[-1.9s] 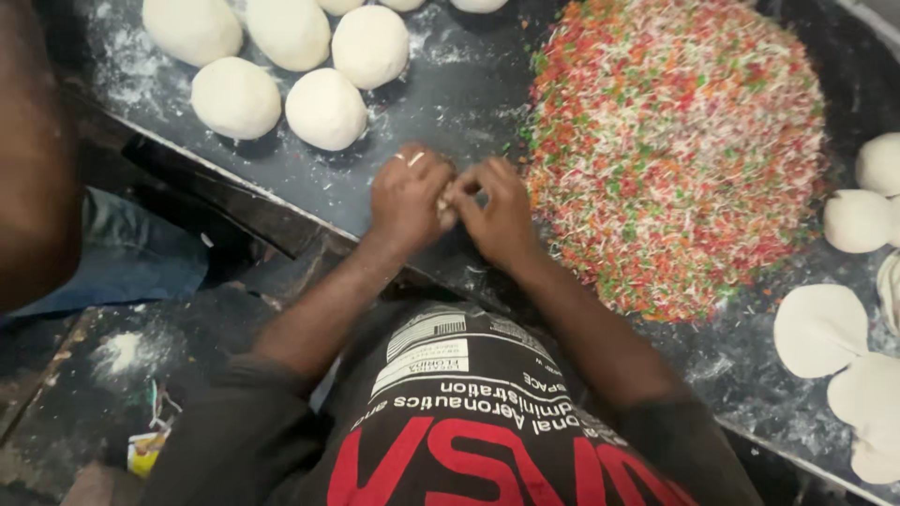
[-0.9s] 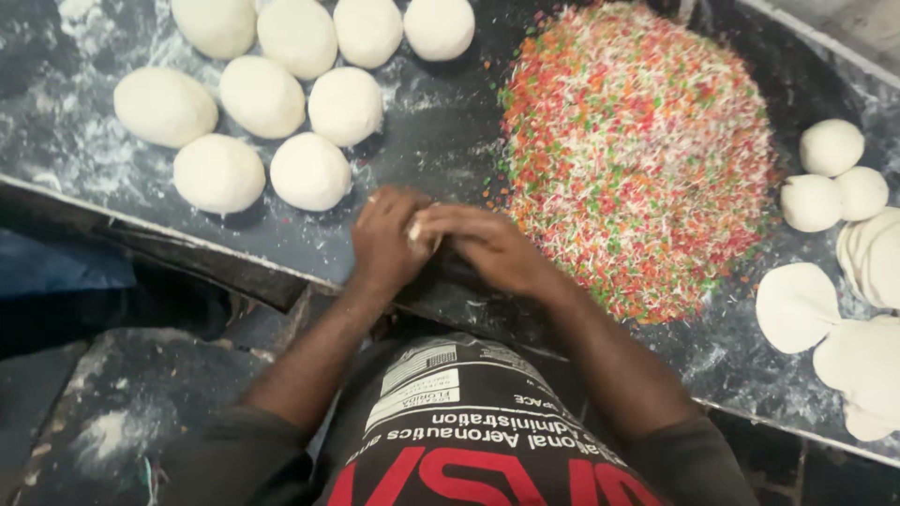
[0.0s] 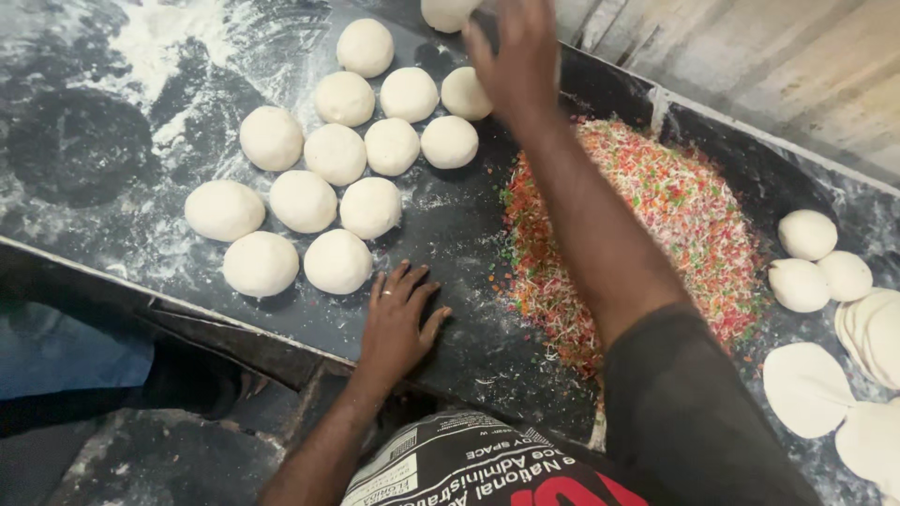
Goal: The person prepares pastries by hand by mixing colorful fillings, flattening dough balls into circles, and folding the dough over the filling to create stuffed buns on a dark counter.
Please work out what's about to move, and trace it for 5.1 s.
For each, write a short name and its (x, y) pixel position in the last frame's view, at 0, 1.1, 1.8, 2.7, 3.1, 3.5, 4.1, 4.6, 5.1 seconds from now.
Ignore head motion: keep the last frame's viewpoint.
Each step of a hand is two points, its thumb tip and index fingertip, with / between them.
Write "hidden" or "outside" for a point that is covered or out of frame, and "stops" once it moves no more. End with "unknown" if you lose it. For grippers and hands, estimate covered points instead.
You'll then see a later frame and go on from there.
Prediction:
dough round for a stuffed bun: (807, 389) (807, 389) (610, 294) (526, 326) (569, 329) (576, 285) (616, 312) (620, 329) (617, 333)
left hand: (447, 312)/(433, 285) (528, 298)/(531, 286) (549, 275)/(592, 267) (452, 291)/(504, 281) (519, 278)/(576, 284) (522, 247)/(581, 244) (569, 277)/(594, 289) (583, 281)/(623, 302) (614, 305)/(628, 310)
right hand: (465, 23)/(491, 4) (772, 339)/(799, 338) (644, 328)/(642, 323) (614, 330)/(616, 290) (624, 298)/(637, 270) (641, 301)/(648, 273) (627, 322)/(651, 284) (628, 312)/(623, 306) (648, 314)/(624, 300)

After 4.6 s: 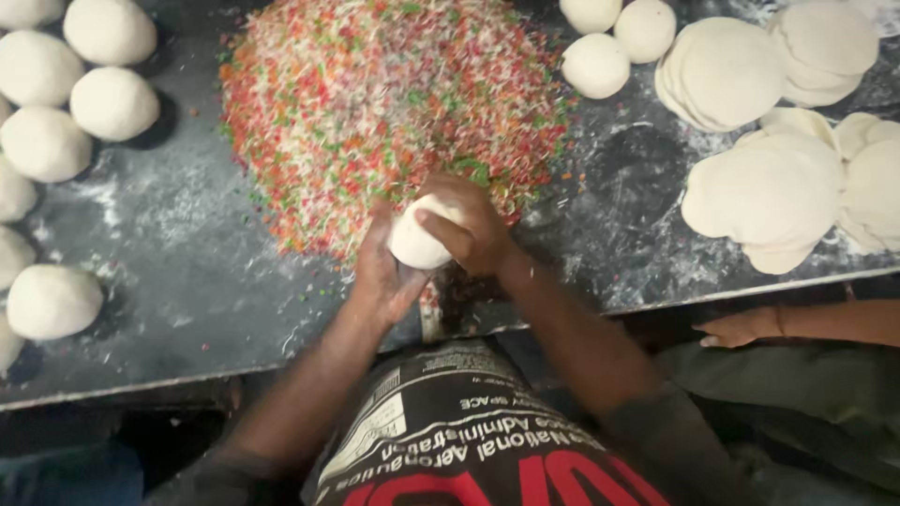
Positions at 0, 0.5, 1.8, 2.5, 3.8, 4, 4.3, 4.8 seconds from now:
dough round for a stuffed bun: (425, 232) (458, 221) (367, 249) (309, 251) hidden hidden hidden hidden
left hand: (374, 198)/(433, 195) (422, 204)/(449, 199) (321, 235)/(332, 233) (250, 249)/(238, 253) (290, 303)/(209, 286) (359, 226)/(304, 181) (393, 300)/(351, 235) (391, 210)/(359, 167)
right hand: (415, 212)/(416, 206) (435, 205)/(415, 200) (307, 261)/(296, 239) (283, 293)/(235, 275) (325, 258)/(328, 251) (428, 213)/(422, 203) (660, 230)/(671, 214) (796, 164)/(826, 156)

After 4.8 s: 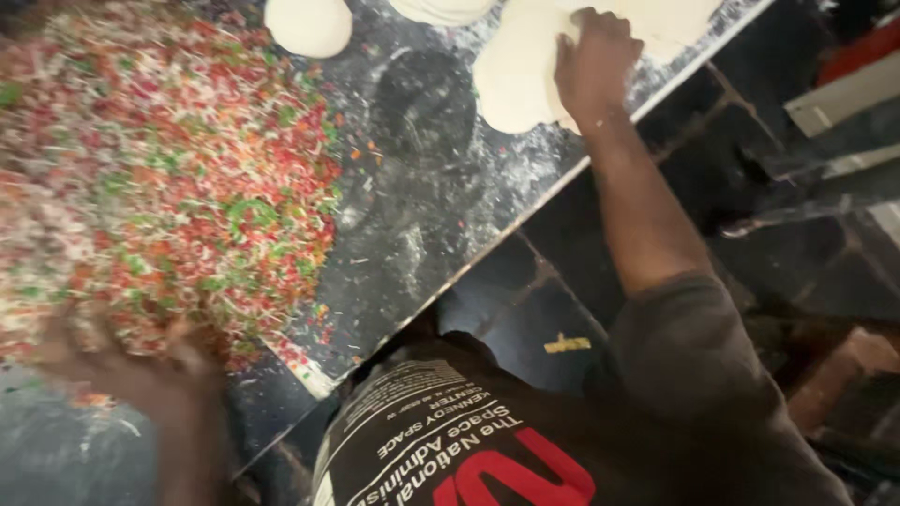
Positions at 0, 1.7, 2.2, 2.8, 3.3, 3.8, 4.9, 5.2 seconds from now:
dough round for a stuffed bun: hidden (440, 165) (414, 170) (360, 184) (385, 171) (179, 414) (203, 372) (155, 307)
pile of flat dough rounds: (541, 67) (496, 144) (481, 154) (427, 172) (433, 184) stops
right hand: (561, 39)/(580, 18) (502, 175)/(535, 156) (481, 203)/(508, 178) (391, 156)/(405, 129) (393, 121)/(404, 107) (151, 292)/(148, 276) (205, 248)/(181, 199) (175, 335)/(122, 283)

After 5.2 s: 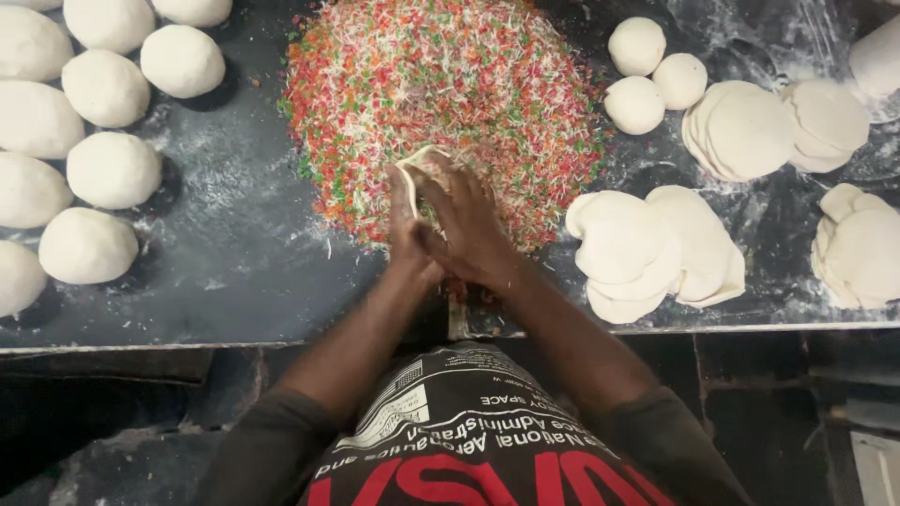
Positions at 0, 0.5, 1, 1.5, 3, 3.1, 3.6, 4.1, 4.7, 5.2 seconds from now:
dough round for a stuffed bun: (427, 186) (449, 213) (438, 214) (453, 235) (436, 247) (378, 271) (294, 274) (293, 267) (346, 159) (192, 136)
left hand: (382, 173)/(431, 161) (390, 176)/(438, 166) (412, 184)/(426, 179) (423, 185)/(459, 187) (418, 235)/(438, 215) (384, 234)/(403, 224) (298, 266)/(280, 248) (290, 260)/(278, 254) (330, 305)/(281, 237) (338, 271)/(305, 242)
right hand: (426, 212)/(434, 155) (456, 216)/(462, 181) (444, 206)/(450, 183) (450, 209)/(453, 189) (439, 244)/(421, 213) (388, 254)/(370, 235) (292, 270)/(297, 256) (340, 290)/(293, 267) (346, 171)/(358, 112) (329, 241)/(321, 227)

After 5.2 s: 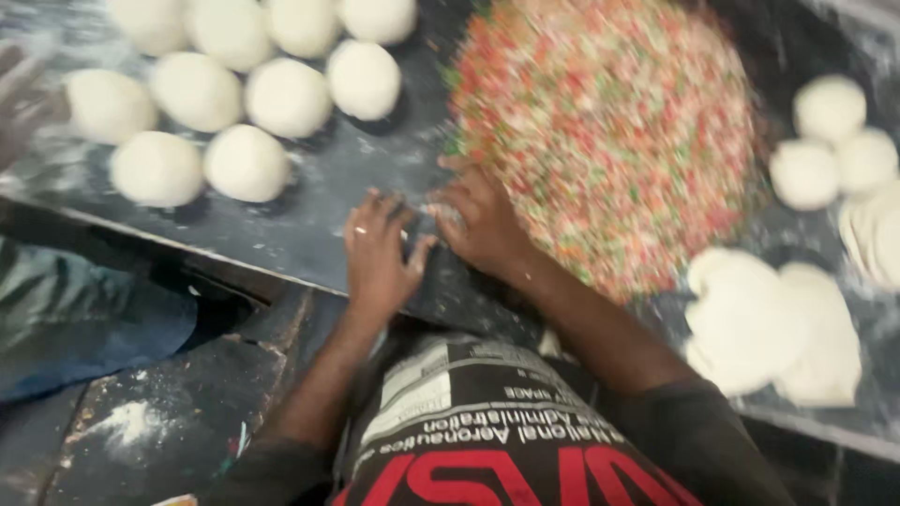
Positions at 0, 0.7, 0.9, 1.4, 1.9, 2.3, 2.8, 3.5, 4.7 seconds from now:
dough round for a stuffed bun: (750, 312) (750, 312) (772, 270) (464, 201) (514, 237) (548, 235) (574, 199) (600, 230) (632, 257)
left hand: (432, 242)/(412, 206) (577, 189)/(573, 131) (595, 220)/(593, 194) (419, 194)/(456, 175) (435, 194)/(503, 193) (471, 182)/(544, 189) (506, 146)/(568, 145) (572, 184)/(577, 189) (623, 213)/(624, 213)
right hand: (440, 212)/(438, 196) (762, 269)/(790, 268) (775, 262)/(794, 267) (637, 234)/(670, 205) (567, 228)/(598, 169) (592, 197)/(609, 169) (641, 209)/(639, 171) (603, 232)/(608, 210) (649, 241)/(641, 204)

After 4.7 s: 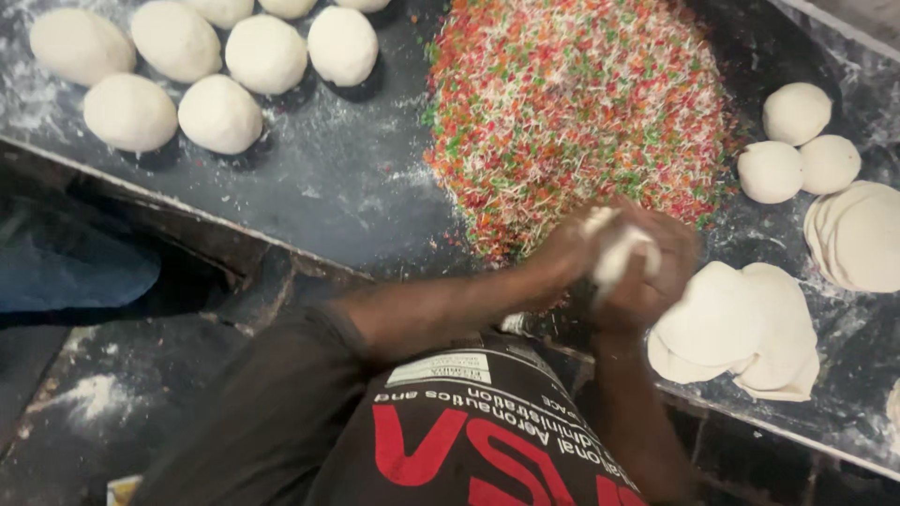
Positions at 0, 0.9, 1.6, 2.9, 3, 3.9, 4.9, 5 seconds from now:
dough round for a stuffed bun: (619, 250) (542, 250) (415, 220) (358, 125) stops
flat dough round: (709, 313) (709, 313) (709, 313) (709, 313) (709, 313) (696, 268) (490, 207) (500, 214)
left hand: (614, 215)/(616, 217) (556, 223)/(565, 215) (419, 217)/(413, 195) (382, 248)/(375, 244) (397, 240)/(392, 235) (530, 234)/(539, 229) (426, 160)/(495, 170) (449, 160)/(514, 174)
right hand: (636, 236)/(633, 202) (576, 247)/(551, 209) (428, 248)/(411, 223) (431, 242)/(437, 229) (494, 257)/(497, 246) (656, 260)/(673, 263) (605, 205)/(631, 162) (591, 209)/(622, 168)

